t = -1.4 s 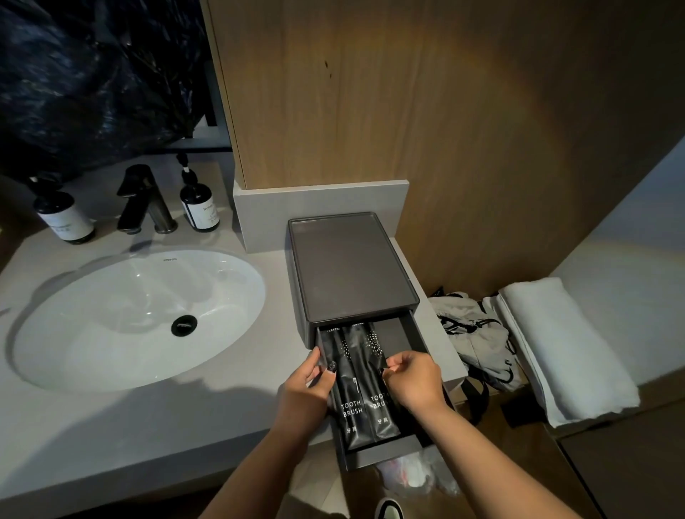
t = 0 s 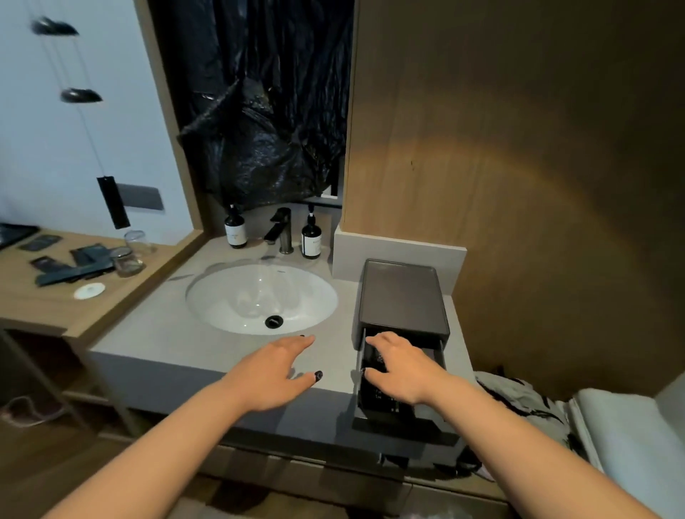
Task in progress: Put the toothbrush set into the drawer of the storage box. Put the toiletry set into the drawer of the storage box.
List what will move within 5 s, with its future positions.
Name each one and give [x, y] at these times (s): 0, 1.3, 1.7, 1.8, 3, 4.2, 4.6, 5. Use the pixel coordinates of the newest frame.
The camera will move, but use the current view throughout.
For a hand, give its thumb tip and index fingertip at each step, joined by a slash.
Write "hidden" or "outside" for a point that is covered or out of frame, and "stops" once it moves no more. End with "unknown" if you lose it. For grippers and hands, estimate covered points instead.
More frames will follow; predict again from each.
long teal toiletry packet: [73, 274] [73, 274] [73, 274] [73, 274] [73, 274] [88, 265] [70, 243] [26, 221]
square teal sachet: [96, 253] [96, 253] [96, 253] [96, 253] [96, 253] [96, 253] [100, 251] [112, 257]
left hand: [320, 370]/[317, 328] outside outside outside outside [71, 272]/[85, 262] [58, 250]/[58, 250] [24, 224]/[30, 219]
right hand: [362, 368]/[365, 331] [16, 364]/[42, 330] [20, 310]/[34, 288] [24, 292]/[39, 274] [6, 266]/[26, 260] [68, 260]/[67, 256] [80, 252]/[92, 249] [89, 256]/[111, 250]

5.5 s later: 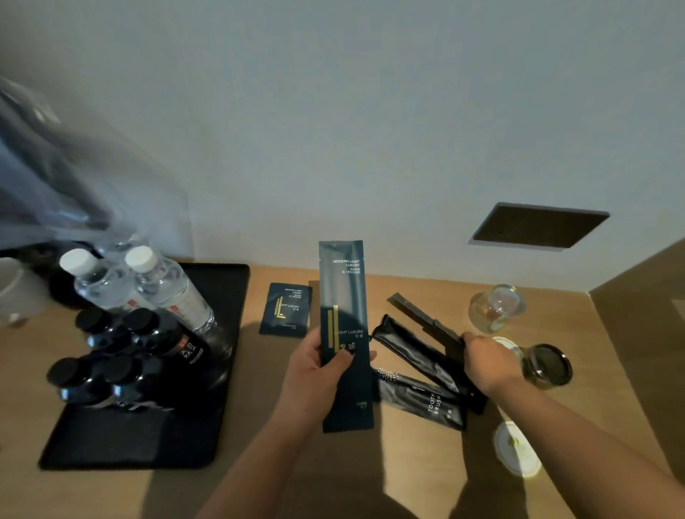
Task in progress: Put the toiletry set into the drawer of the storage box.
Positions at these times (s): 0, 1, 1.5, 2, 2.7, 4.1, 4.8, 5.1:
long teal toiletry packet: [346, 335] [546, 468] hidden hidden hidden hidden hidden outside
square teal sachet: [444, 335] [575, 404] outside hidden hidden outside outside outside
left hand: [348, 350]/[353, 331] [523, 421]/[554, 411] outside unknown
right hand: [472, 350]/[466, 346] [612, 453]/[623, 424] outside unknown

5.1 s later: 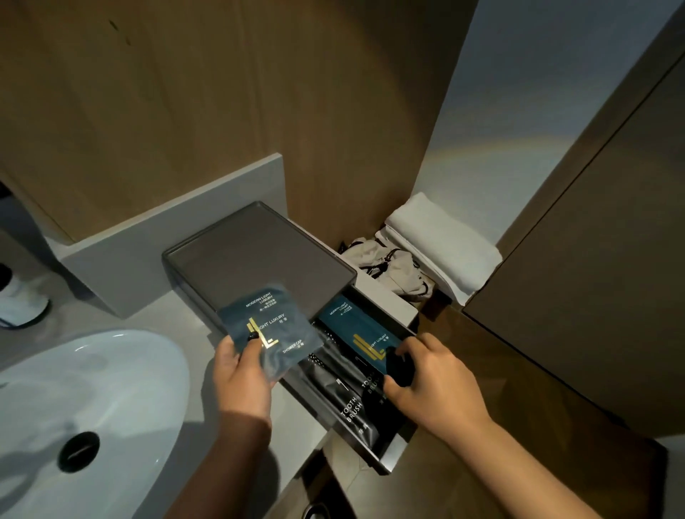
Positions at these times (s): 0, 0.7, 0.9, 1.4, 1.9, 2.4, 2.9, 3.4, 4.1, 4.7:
long teal toiletry packet: [364, 337] [360, 331] [363, 329] [393, 363] stops
square teal sachet: [271, 330] [297, 329] [304, 331] [324, 313] [369, 306] [356, 336] [343, 324] [338, 321] stops
left hand: [256, 338]/[260, 321] [299, 352]/[287, 329] [305, 346]/[308, 330] [327, 331]/[331, 320] [313, 317]/[330, 309] [316, 313]/[306, 276] stops
right hand: [379, 372]/[392, 347] [377, 353]/[381, 345] [376, 349]/[382, 343] [354, 334]/[359, 323] [383, 333]/[377, 318] [381, 349]/[390, 348] [356, 335]/[370, 320] [326, 379]/[329, 327] [316, 375]/[323, 324] [324, 349]/[333, 302]

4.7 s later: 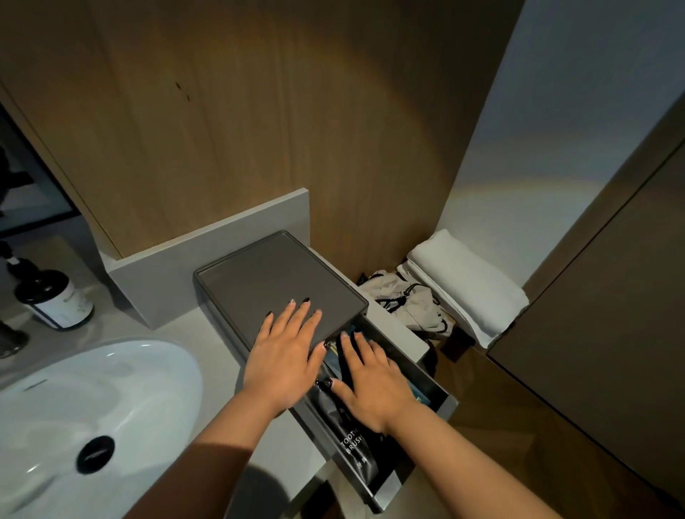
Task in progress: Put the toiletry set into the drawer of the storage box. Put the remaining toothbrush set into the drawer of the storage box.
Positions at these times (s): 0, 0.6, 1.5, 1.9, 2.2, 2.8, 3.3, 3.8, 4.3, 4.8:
left hand: [325, 341]/[319, 304] [332, 345]/[310, 306] outside unknown
right hand: [330, 376]/[343, 331] [387, 356]/[375, 308] outside unknown

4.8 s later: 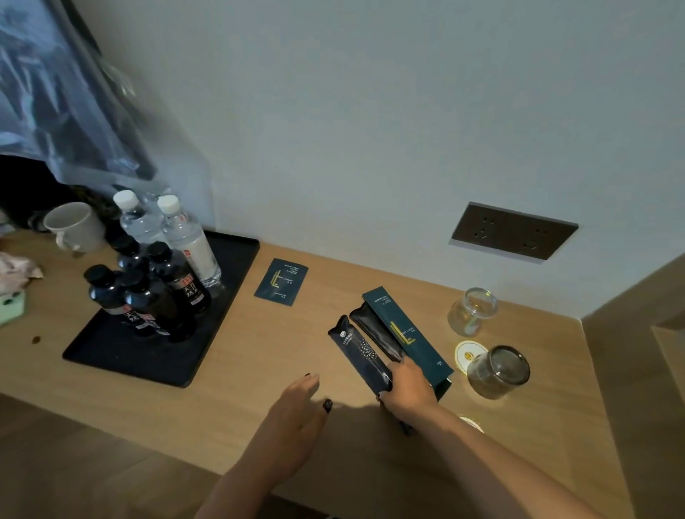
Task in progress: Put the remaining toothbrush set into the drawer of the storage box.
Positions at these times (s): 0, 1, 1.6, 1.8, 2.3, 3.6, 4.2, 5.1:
black toothbrush packet: [367, 364] [430, 383] [452, 352] [381, 338] [292, 315] [309, 277] [424, 360] outside
black toothbrush packet: [383, 338] [383, 338] [383, 338] [383, 338] [370, 323] [355, 289] [472, 394] hidden
left hand: [329, 398]/[316, 366] [443, 356]/[452, 345] [459, 340]/[478, 329] [387, 312]/[396, 303] [295, 294]/[298, 283] [323, 253]/[330, 238] [464, 385]/[472, 327] unknown
right hand: [378, 391]/[384, 374] [495, 297]/[486, 273] [488, 261]/[477, 281] [453, 264]/[436, 271] [370, 342]/[376, 316] [363, 259]/[369, 235] [502, 360]/[507, 335] unknown

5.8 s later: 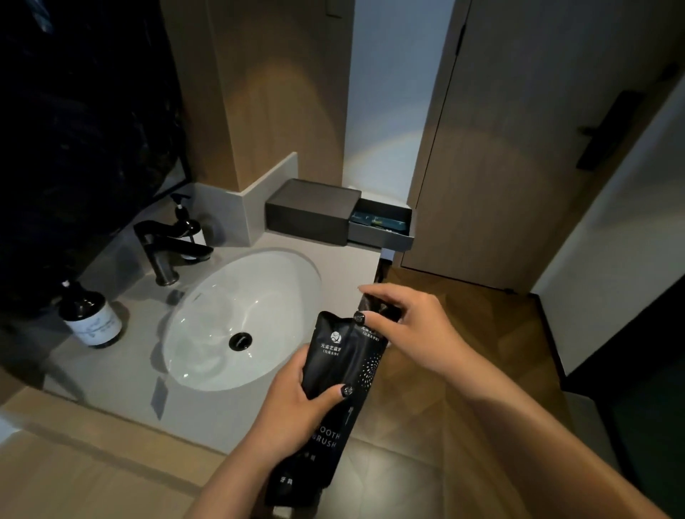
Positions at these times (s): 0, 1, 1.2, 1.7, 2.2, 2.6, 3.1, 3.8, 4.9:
black toothbrush packet: [314, 405] [436, 273] [450, 259] [427, 229] [363, 213] [362, 217] [389, 222] [371, 220] [405, 203]
black toothbrush packet: [348, 391] [452, 263] [458, 246] [436, 216] [413, 205] [398, 212] [377, 232] [370, 230] [394, 217]
left hand: [347, 390]/[339, 351] [449, 260]/[443, 250] [461, 237]/[451, 235] [426, 208]/[423, 210] [359, 205]/[356, 200] [354, 208]/[349, 203] [386, 219]/[382, 213] [370, 218]/[370, 217] [387, 217]/[381, 210]
right hand: [362, 315]/[356, 287] [473, 227]/[468, 225] [472, 242]/[468, 242] [438, 219]/[441, 219] [414, 204]/[411, 203] [399, 211]/[397, 208] [380, 228]/[370, 228] [376, 231]/[377, 228] [408, 204]/[404, 203]

